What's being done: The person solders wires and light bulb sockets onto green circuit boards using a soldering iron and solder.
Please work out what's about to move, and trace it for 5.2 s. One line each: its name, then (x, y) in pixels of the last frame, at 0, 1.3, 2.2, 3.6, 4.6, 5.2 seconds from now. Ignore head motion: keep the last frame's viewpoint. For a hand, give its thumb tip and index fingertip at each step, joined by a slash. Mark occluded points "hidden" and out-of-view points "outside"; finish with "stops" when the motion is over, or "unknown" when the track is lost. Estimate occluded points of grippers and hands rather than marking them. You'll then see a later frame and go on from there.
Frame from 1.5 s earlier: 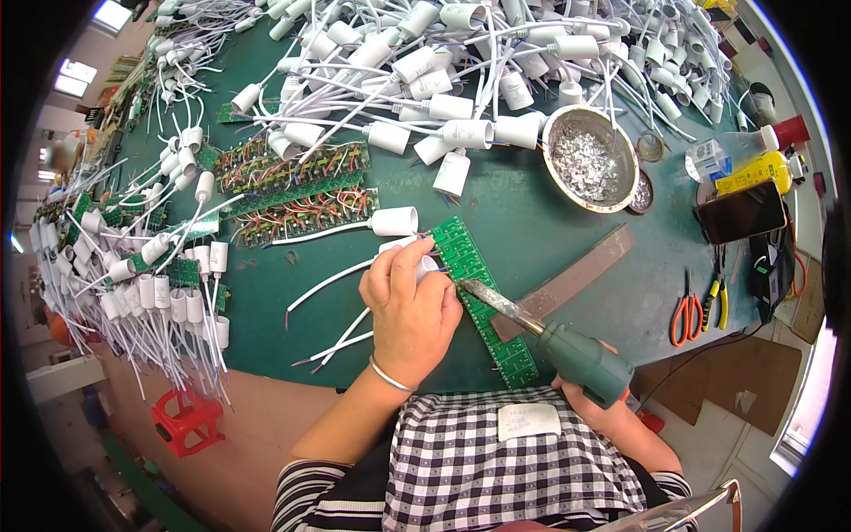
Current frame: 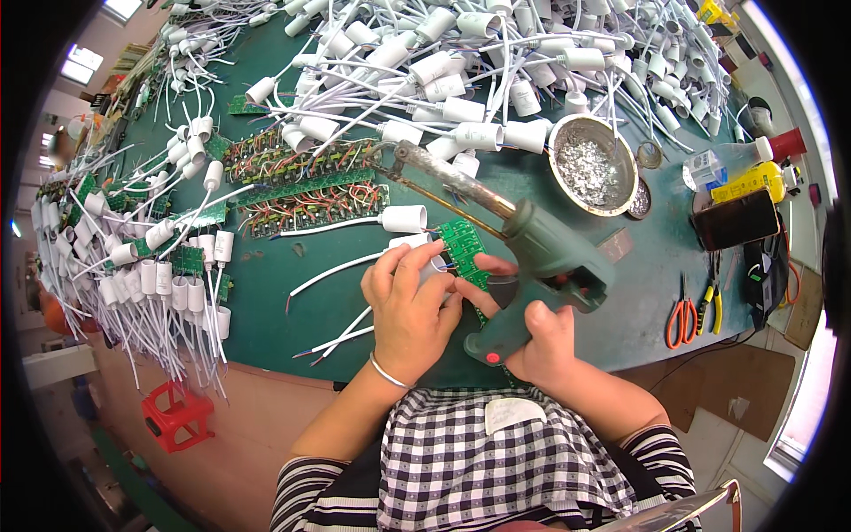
green soldering gun: (539, 246) (543, 258) (608, 297) (660, 326) hidden (742, 357)
long green circuit board: (479, 286) (479, 284) (497, 313) stops
white bulb socket with wire: (433, 269) (431, 276) (440, 270) (445, 265) (435, 271) (458, 248)
left hand: (451, 296)/(448, 285) (448, 295)/(447, 288) (450, 296)/(451, 286) (454, 294)/(455, 289) (439, 280)/(429, 255) (429, 217)/(454, 195)
right hand: (536, 307)/(513, 237) (528, 325)/(509, 252) (577, 350)/(561, 276) (631, 358)/(631, 310) unknown

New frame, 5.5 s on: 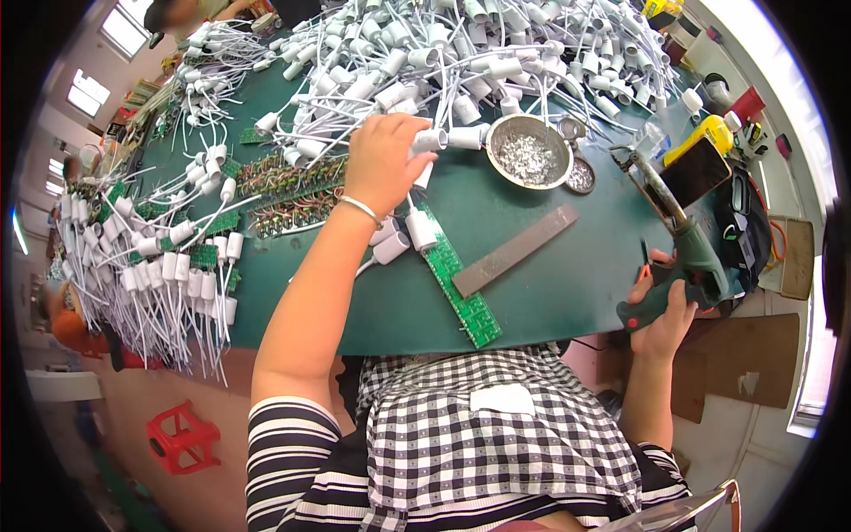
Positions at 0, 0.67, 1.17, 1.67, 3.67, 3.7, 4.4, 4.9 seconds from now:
green soldering gun: (694, 249) (601, 236) (608, 241) (603, 253) (548, 338) (548, 338) (581, 354) (562, 347)
flat brown metal bar: (516, 250) (516, 250) (515, 236) (503, 216) stops
white bulb socket with wire: (428, 138) (435, 229) (430, 249) (425, 268) (416, 276) stops
left hand: (426, 154)/(423, 129) (448, 251)/(455, 226) (452, 272)/(442, 256) (427, 289)/(429, 262) (422, 281)/(419, 278) stops
right hand: (679, 279)/(673, 251) (599, 266)/(582, 240) (604, 269)/(588, 241) (599, 284)/(580, 255) (534, 365)/(533, 343) (534, 365)/(533, 344) (543, 380)/(542, 364) (533, 374)/(539, 333)

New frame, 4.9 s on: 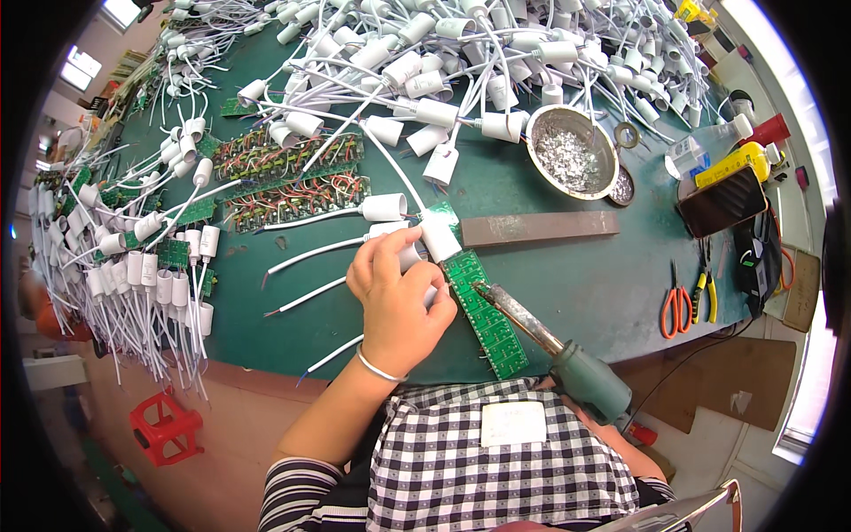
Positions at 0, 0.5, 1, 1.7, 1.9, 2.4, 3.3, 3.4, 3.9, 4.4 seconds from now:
green soldering gun: (585, 374) (570, 374) (601, 372) (631, 352) (634, 345) (627, 356) (584, 378) (579, 379) (569, 383) (586, 386)
white bulb socket with wire: (436, 113) (436, 113) (436, 113) (436, 113) (438, 114) (487, 293) (437, 315) stops
left hand: (434, 291)/(433, 289) (438, 296)/(438, 293) (441, 295)/(440, 292) (385, 284)/(399, 250) (420, 142)/(429, 112) (476, 294)/(494, 245) (440, 310)/(438, 309) stops
right hand: (551, 401)/(561, 356) (548, 397)/(553, 367) (562, 396)/(557, 375) (599, 376)/(593, 341) (605, 373)/(596, 341) (592, 385)/(589, 347) (552, 399)/(552, 377) (550, 400)/(550, 378) (548, 401)/(555, 369) (554, 401)/(556, 377)

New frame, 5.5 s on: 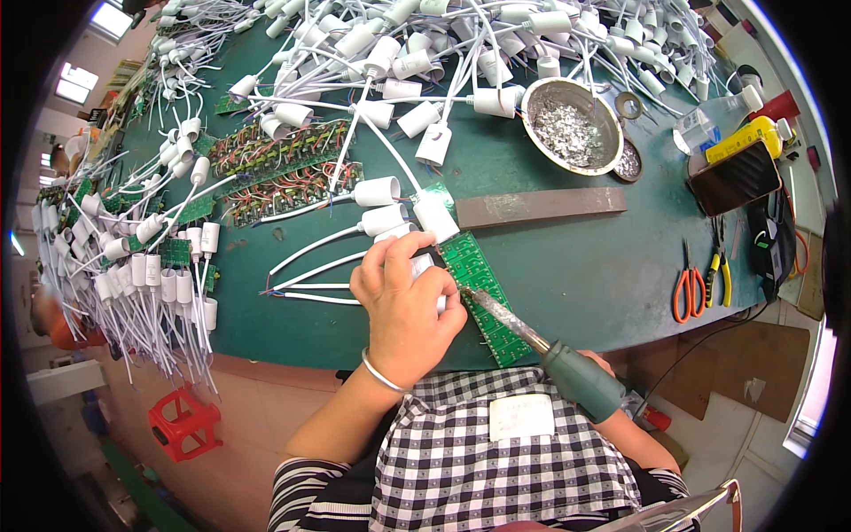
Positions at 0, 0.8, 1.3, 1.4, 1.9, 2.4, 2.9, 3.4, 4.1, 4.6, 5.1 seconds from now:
green soldering gun: (574, 372) (637, 350) (631, 349) (634, 348) (618, 355) (590, 374) (575, 380) (595, 378) (582, 378) (611, 376) (617, 367)
white bulb socket with wire: (382, 56) (382, 56) (381, 42) (394, 44) (447, 324) (446, 318) (447, 318) (447, 318) (446, 320) (447, 321) (434, 323)
left hand: (445, 298)/(444, 297) (448, 287)/(439, 275) (390, 49)/(373, 38) (414, 53)/(400, 33) (452, 321)/(452, 318) (451, 312)/(447, 312) (454, 310)/(448, 312) (452, 311)/(447, 309) (450, 317)/(451, 311) (450, 317)/(451, 312) (429, 340)/(416, 313)
right hand: (543, 391)/(555, 358) (600, 384)/(595, 325) (598, 377)/(590, 326) (597, 377)/(591, 327) (582, 385)/(578, 343) (559, 395)/(564, 365) (563, 394)/(563, 368) (566, 380)/(567, 355) (551, 391)/(563, 361) (570, 393)/(574, 367) (581, 380)/(576, 354)

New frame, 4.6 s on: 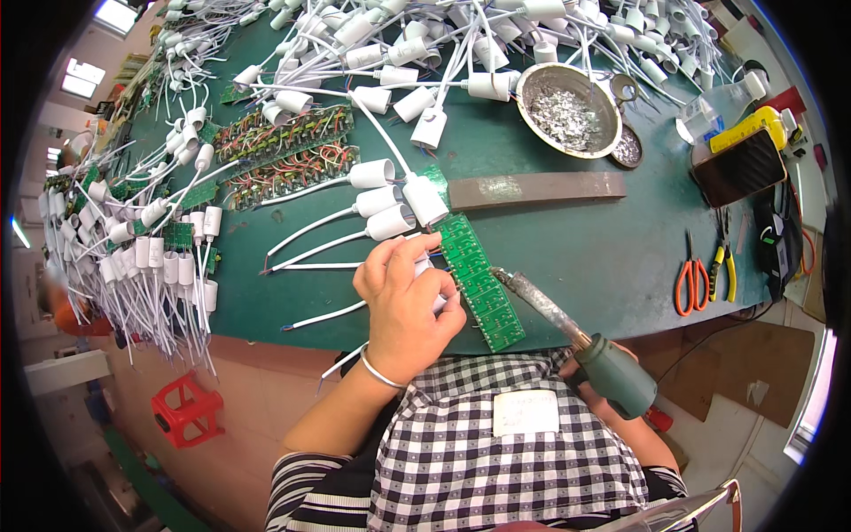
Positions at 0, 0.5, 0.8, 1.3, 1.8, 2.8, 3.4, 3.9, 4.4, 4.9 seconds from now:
green soldering gun: (609, 368) (616, 359) (639, 338) (651, 338) (634, 336) (587, 372) (612, 371) (600, 371) (589, 373) (602, 370)
white bulb socket with wire: (439, 303) (425, 304) (447, 270) (458, 260) stops
white bulb socket with wire: (407, 52) (407, 52) (407, 52) (415, 46) (433, 328) (443, 310) (442, 310) (443, 312) (443, 312) hidden
left hand: (445, 301)/(444, 295) (424, 324)/(410, 295) (404, 273)/(425, 263) (417, 52)/(413, 27) (442, 333)/(445, 316) (453, 304)/(445, 305) stops
right hand: (566, 384)/(571, 357) (579, 372)/(574, 345) (604, 365)/(598, 322) (618, 367)/(610, 323) (601, 365)/(599, 319) (557, 393)/(566, 351) (573, 392)/(577, 361) (563, 392)/(572, 353) (561, 393)/(568, 356) (569, 387)/(567, 363)

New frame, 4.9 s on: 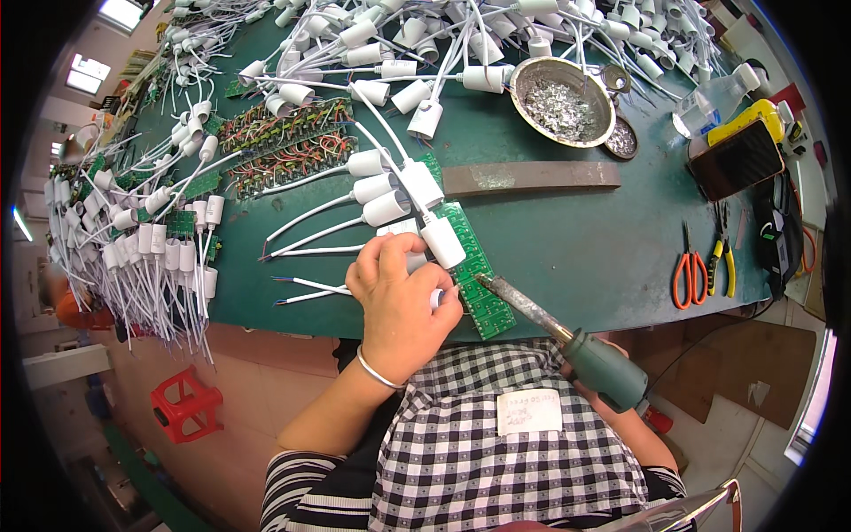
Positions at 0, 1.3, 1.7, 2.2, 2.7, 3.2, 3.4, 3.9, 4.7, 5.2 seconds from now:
green soldering gun: (598, 363) (592, 365) (614, 353) (634, 334) (631, 333) (619, 346) (618, 351) (618, 354) (597, 373) (590, 374)
white bulb socket with wire: (362, 56) (362, 56) (362, 56) (355, 48) (382, 167) (419, 311) (421, 310) (437, 327) hidden hidden
right hand: (565, 380)/(563, 355) (565, 381)/(566, 355) (579, 376)/(572, 349) (600, 361)/(588, 318) (598, 362)/(585, 319) (585, 374)/(574, 336) (582, 377)/(577, 334) (585, 379)/(576, 351) (571, 385)/(569, 367) (568, 397)/(569, 365)

